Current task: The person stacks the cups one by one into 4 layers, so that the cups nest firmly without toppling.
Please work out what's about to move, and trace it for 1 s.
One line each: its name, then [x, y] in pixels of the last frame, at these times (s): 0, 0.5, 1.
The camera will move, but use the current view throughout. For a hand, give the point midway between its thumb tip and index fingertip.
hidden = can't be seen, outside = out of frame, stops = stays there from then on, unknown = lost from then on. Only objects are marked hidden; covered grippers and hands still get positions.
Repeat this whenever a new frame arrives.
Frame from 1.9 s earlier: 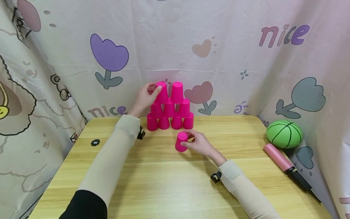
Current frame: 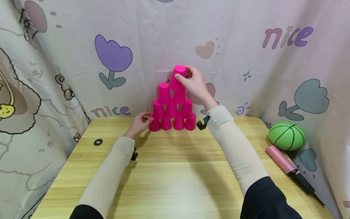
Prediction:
right hand: [175, 71] [170, 68] [168, 68]

